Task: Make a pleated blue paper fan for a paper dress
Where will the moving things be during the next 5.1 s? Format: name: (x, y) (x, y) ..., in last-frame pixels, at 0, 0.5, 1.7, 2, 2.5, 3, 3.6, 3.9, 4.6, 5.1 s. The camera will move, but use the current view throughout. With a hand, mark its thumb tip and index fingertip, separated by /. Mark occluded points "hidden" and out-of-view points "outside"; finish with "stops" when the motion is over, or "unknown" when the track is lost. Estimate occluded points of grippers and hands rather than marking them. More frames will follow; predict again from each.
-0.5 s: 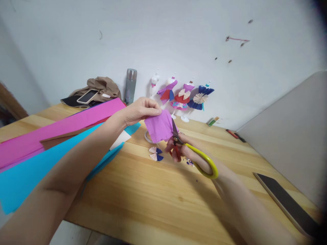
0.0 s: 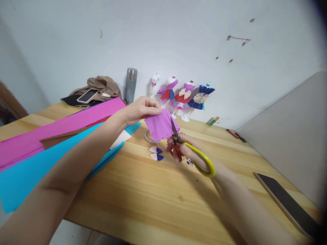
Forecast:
scissors with red and yellow handles: (183, 146) (183, 145) (183, 144) (185, 143) (187, 143) (189, 144) (191, 145) stops
larger purple crepe paper piece: (161, 127) (161, 127) (161, 128) (162, 126) (164, 127) (164, 129) (163, 134) (164, 134) stops
left hand: (165, 114)/(160, 115) (165, 114)/(159, 116) (165, 115)/(159, 116) (166, 115)/(161, 117) (167, 115)/(160, 117) (170, 114)/(163, 119) (174, 121)/(167, 123) (175, 122)/(168, 123) (174, 122)/(167, 123) (175, 125)/(166, 127)
right hand: (180, 145)/(169, 145) (181, 144)/(172, 145) (176, 143)/(174, 149) (178, 141)/(178, 149) (182, 141)/(179, 150) (189, 140)/(180, 150) (194, 140)/(179, 149) (195, 140)/(180, 148) (194, 138)/(182, 151) (193, 141)/(184, 155)

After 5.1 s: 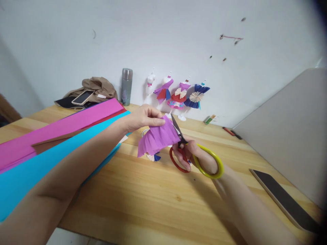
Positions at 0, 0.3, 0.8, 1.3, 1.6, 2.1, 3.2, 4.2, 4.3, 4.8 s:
scissors with red and yellow handles: (187, 146) (188, 146) (188, 147) (189, 144) (190, 143) (199, 132) (217, 128) (219, 128) (215, 129) (217, 128)
larger purple crepe paper piece: (159, 137) (159, 138) (162, 140) (162, 138) (160, 136) (166, 139) (178, 140) (177, 144) (176, 146) (178, 151)
small purple paper square: hidden hidden hidden hidden hidden hidden (135, 134) (128, 162) stops
left hand: (169, 126)/(162, 127) (169, 126)/(161, 128) (172, 128)/(160, 130) (172, 125)/(165, 127) (169, 123)/(162, 126) (174, 124)/(168, 128) (138, 131)/(141, 122) unknown
right hand: (188, 141)/(180, 155) (190, 140)/(179, 151) (189, 139)/(182, 160) (193, 136)/(180, 149) (191, 133)/(180, 145) (174, 141)/(184, 131) (191, 132)/(199, 123) (191, 136)/(200, 125) (188, 136)/(196, 127) (189, 135)/(199, 123)

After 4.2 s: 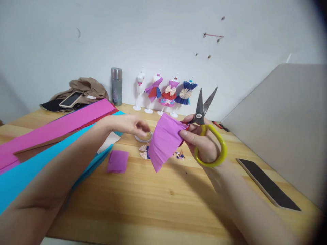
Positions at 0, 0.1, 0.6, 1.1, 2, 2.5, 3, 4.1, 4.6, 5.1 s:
scissors with red and yellow handles: (201, 122) (198, 124) (200, 123) (201, 122) (201, 122) (204, 120) (208, 119) (209, 119) (197, 131) (189, 139)
larger purple crepe paper piece: (165, 141) (164, 142) (167, 147) (168, 146) (171, 149) (171, 153) (171, 151) (175, 135) (111, 115) (94, 115)
right hand: (177, 132)/(185, 121) (175, 133)/(182, 123) (175, 132)/(185, 119) (177, 130)/(186, 121) (178, 129)/(186, 121) (181, 128)/(190, 120) (185, 125)/(194, 118) (184, 124)/(195, 121) unknown

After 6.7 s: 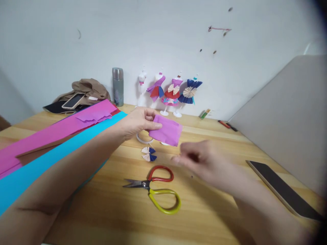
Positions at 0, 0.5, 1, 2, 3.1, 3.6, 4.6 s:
small purple paper square: (166, 130) (167, 141) (169, 143) (169, 136) (168, 133) (171, 134) (163, 146)
left hand: (163, 127)/(163, 123) (168, 134)/(169, 136) (163, 139)/(162, 143) (167, 136)/(168, 134) (165, 132)/(170, 128) (161, 129)/(168, 127) (168, 140)/(161, 144)
right hand: (170, 155)/(186, 168) (166, 137)/(173, 142) (169, 136)/(173, 139) (170, 132)/(173, 134) (173, 132)/(176, 131) (179, 133)/(181, 129) (165, 140)/(168, 143)

